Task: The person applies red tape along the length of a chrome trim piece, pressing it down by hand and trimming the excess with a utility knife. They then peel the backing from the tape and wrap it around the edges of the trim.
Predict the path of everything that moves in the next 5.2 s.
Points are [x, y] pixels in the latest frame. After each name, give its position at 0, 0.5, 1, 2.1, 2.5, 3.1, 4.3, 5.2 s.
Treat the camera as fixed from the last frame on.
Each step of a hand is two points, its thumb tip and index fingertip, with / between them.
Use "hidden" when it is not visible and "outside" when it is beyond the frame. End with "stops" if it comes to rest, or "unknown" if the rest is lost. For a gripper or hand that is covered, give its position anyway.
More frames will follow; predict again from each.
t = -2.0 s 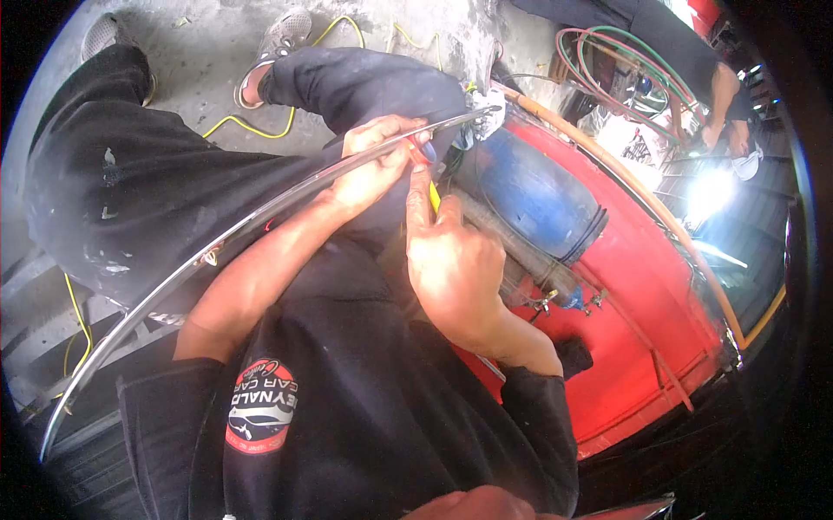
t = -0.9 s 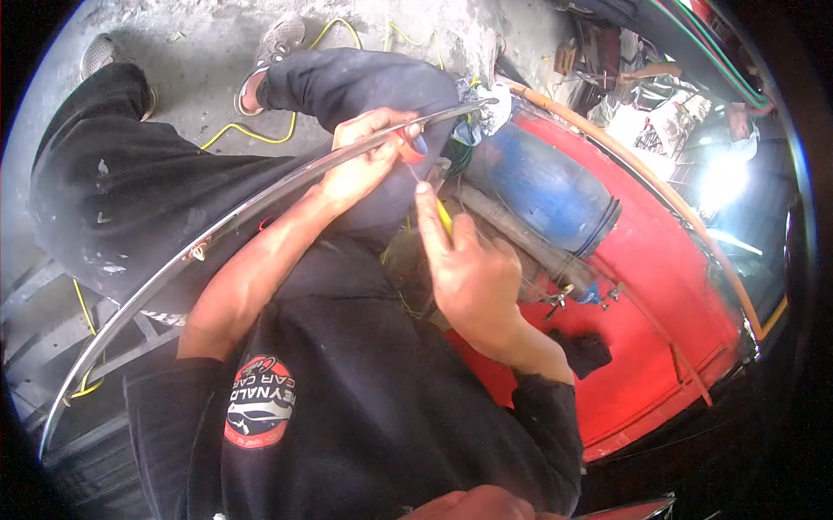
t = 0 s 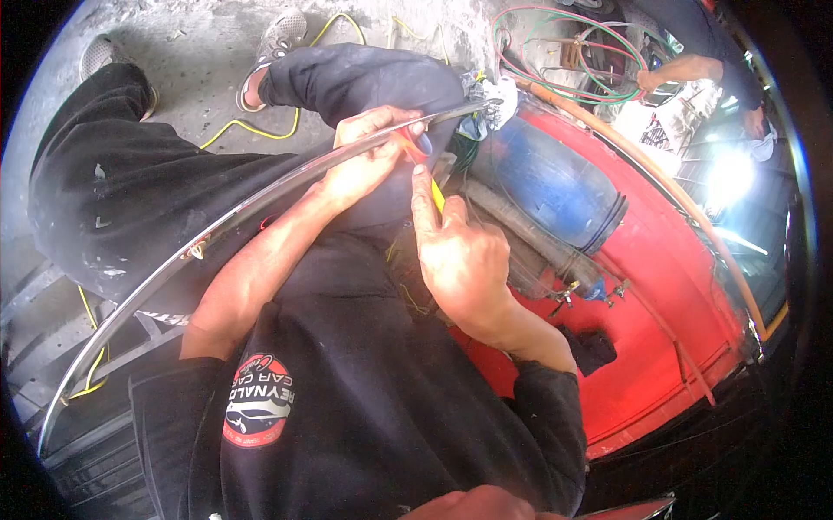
curved chrome trim strip: [242, 211] [244, 206] [243, 207] [244, 202] [249, 202] [246, 204] [232, 226] [254, 213]
roll of red tape: [416, 146] [414, 143] [411, 148] [408, 149] [404, 147] [402, 146] [414, 167] [408, 183]
yellow utility knife: [436, 195] [486, 165] [464, 158] [439, 178] [445, 182] [440, 158] [448, 167] [447, 178]
left hand: [412, 132]/[417, 121] [419, 134]/[418, 120] [419, 138]/[418, 130] [414, 131]/[411, 131] [415, 133]/[409, 131] [412, 160]/[411, 155] [362, 169]/[346, 158] [420, 202]/[416, 182]
right hand: [438, 227]/[425, 168] [480, 179]/[500, 131] [479, 182]/[472, 150] [461, 220]/[456, 172] [467, 218]/[460, 174] [416, 160]/[425, 142] [431, 185]/[427, 163] [420, 196]/[420, 188]

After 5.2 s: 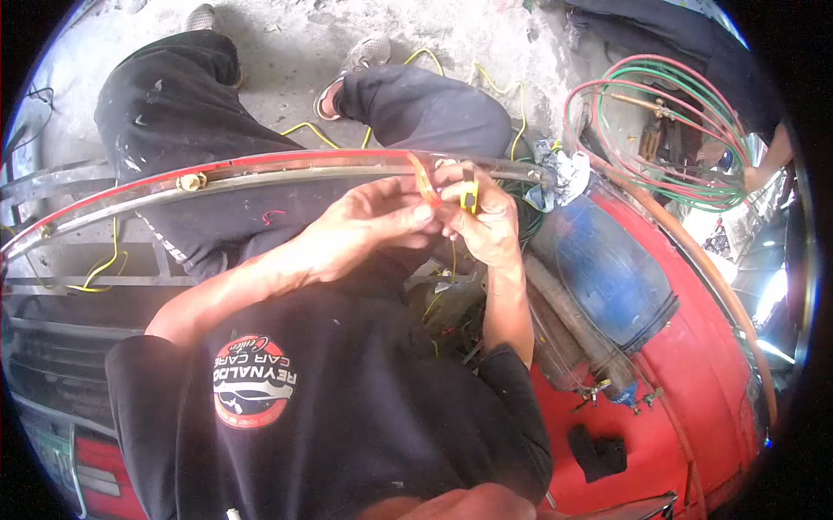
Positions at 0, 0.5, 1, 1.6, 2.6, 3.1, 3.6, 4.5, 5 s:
curved chrome trim strip: [267, 169] [265, 173] [267, 170] [212, 168] [241, 192] [280, 174] [280, 182] [294, 189] [294, 189]
roll of red tape: [428, 192] [431, 187] [435, 176] [363, 91] [440, 173] [435, 177] [431, 165] stops
yellow utility knife: [469, 195] [490, 176] [464, 202] [427, 59] [454, 180] [469, 179] [484, 191] [454, 191] [452, 195]
left hand: [426, 202]/[436, 193] [437, 198]/[434, 176] [395, 156]/[426, 157] [317, 106]/[308, 56] [362, 171]/[369, 137] [421, 177]/[436, 171] [436, 179]/[438, 163] [419, 159]/[423, 155] [419, 160]/[423, 156]
right hand: [436, 207]/[438, 200] [487, 190]/[478, 173] [466, 216]/[465, 186] [429, 70]/[434, 64] [403, 175]/[452, 157] [442, 194]/[444, 174] [478, 194]/[484, 176] [454, 217]/[464, 188] [447, 213]/[460, 190]

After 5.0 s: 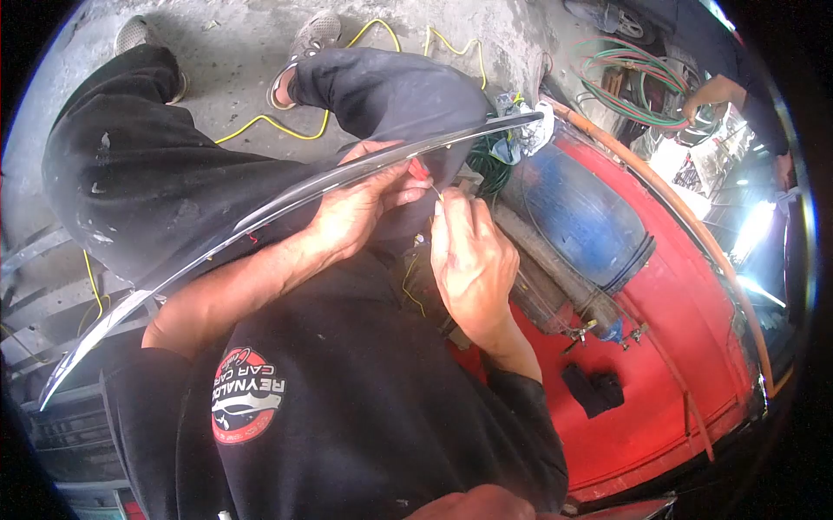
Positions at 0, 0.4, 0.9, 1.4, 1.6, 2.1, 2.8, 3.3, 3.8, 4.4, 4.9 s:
curved chrome trim strip: [271, 211] [273, 209] [279, 218] [279, 221] [282, 212] [286, 210] [266, 218] [225, 244] [224, 240] [241, 235] [249, 234]
roll of red tape: [419, 170] [417, 170] [414, 176] [413, 186] [411, 181] [435, 192] [436, 210] [443, 194] [444, 189] [437, 185] [444, 184]
yellow utility knife: [439, 196] [428, 189] [436, 197] [443, 204] [445, 207] [457, 210] [461, 226] [462, 211] [457, 212] [458, 207] [478, 201]
left hand: [397, 159]/[400, 152] [400, 158]/[403, 144] [401, 159]/[398, 148] [401, 161]/[399, 149] [385, 174]/[403, 166] [410, 181]/[404, 136] [347, 162]/[398, 193] [369, 189]/[369, 159] [364, 194]/[357, 181] [403, 192]/[402, 170] [396, 192]/[396, 177]
right hand: [435, 215]/[446, 191] [424, 202]/[435, 180] [425, 207]/[429, 184] [436, 218]/[440, 205] [438, 218]/[450, 203] [435, 205]/[446, 192] [434, 232]/[447, 217] [440, 213]/[448, 197] [436, 211]/[450, 201] [429, 210]/[439, 182] [444, 196]/[461, 163]

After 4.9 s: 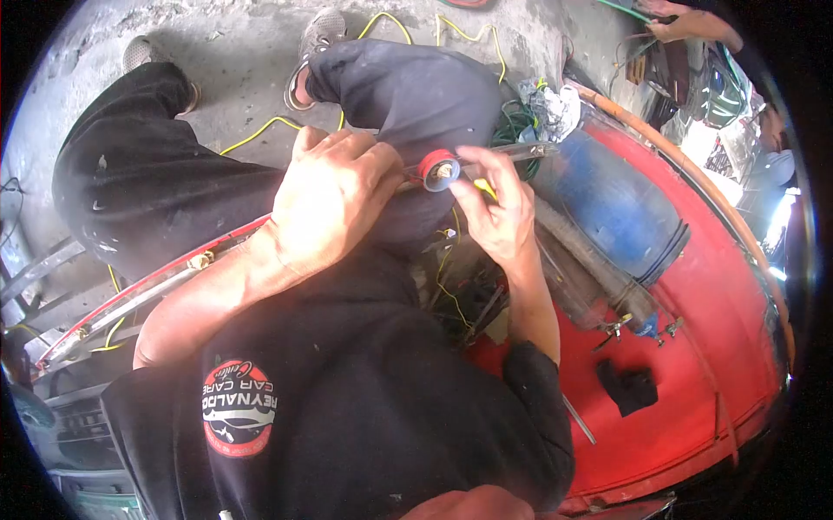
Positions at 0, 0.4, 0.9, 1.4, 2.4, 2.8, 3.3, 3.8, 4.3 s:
curved chrome trim strip: [245, 234] [246, 237] [246, 235] [249, 239] [314, 218] [292, 216] [269, 214] [266, 227] [266, 224]
roll of red tape: [439, 170] [442, 185] [443, 184] [444, 193] [427, 162] [390, 147] [355, 141] [355, 153] [358, 145]
yellow utility knife: [484, 187] [469, 185] [464, 199] [470, 185] [461, 177] [448, 149] [417, 117] [406, 130] [415, 121]
left hand: [392, 183]/[391, 167] [393, 184]/[390, 170] [395, 183]/[393, 172] [405, 191]/[400, 169] [447, 146]/[420, 153] [391, 119]/[391, 126] [367, 114]/[364, 112] [362, 126]/[367, 130] [363, 120]/[365, 130]
right hand: [447, 184]/[463, 147] [450, 176]/[459, 166] [452, 179]/[463, 177] [452, 180]/[464, 173] [446, 167]/[464, 149] [442, 147]/[447, 128] [418, 126]/[410, 110] [399, 139]/[398, 114] [411, 131]/[405, 105]

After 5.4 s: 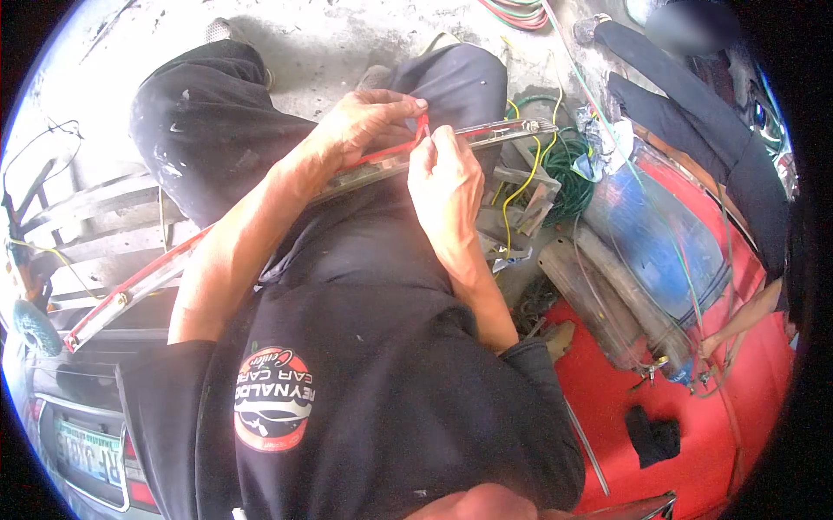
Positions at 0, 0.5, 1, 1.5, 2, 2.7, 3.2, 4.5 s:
roll of red tape: [422, 125] [420, 128] [419, 133] [420, 129] [420, 128] [420, 130] [460, 138] [456, 138]
yellow utility knife: [429, 138] hidden hidden hidden hidden [458, 142] [476, 133] [500, 149]
left hand: [421, 101]/[416, 108] [420, 104]/[410, 112] [416, 111]/[409, 123] [420, 106]/[411, 119] [417, 111]/[404, 112] [421, 102]/[418, 122] [434, 100]/[429, 114] [433, 143]/[423, 147]
right hand: [429, 141]/[435, 147] [424, 144]/[431, 147] [422, 155]/[431, 159] [427, 142]/[435, 151] [421, 145]/[428, 142] [455, 148]/[456, 150] [458, 133]/[457, 120] [455, 135]/[467, 145]

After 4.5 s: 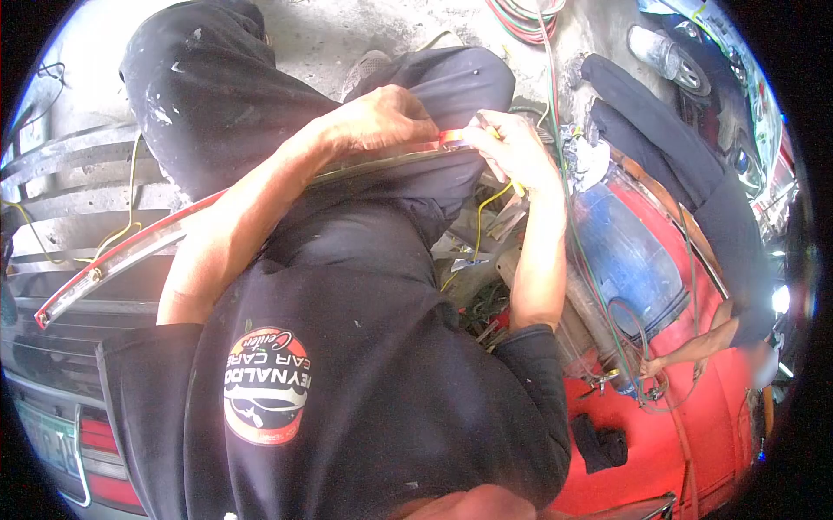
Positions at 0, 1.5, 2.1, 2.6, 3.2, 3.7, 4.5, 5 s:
roll of red tape: [461, 135] [431, 122] [428, 118] [430, 115] [422, 118] [441, 125] [460, 130] [462, 126]
yellow utility knife: [502, 153] [446, 180] hidden hidden [427, 143] [476, 161] [485, 158] [485, 156]
left hand: [440, 136]/[425, 138] [434, 100]/[428, 110] [430, 99]/[429, 106] [432, 98]/[430, 105] [424, 94]/[424, 104] [442, 106]/[445, 117] [435, 135]/[426, 143] [433, 135]/[425, 142]
right hand: [461, 132]/[470, 144] [450, 181]/[447, 172] [432, 141]/[439, 147] [426, 141]/[434, 143] [428, 149]/[433, 150] [453, 133]/[451, 119] [466, 124]/[459, 118] [468, 122]/[465, 121]

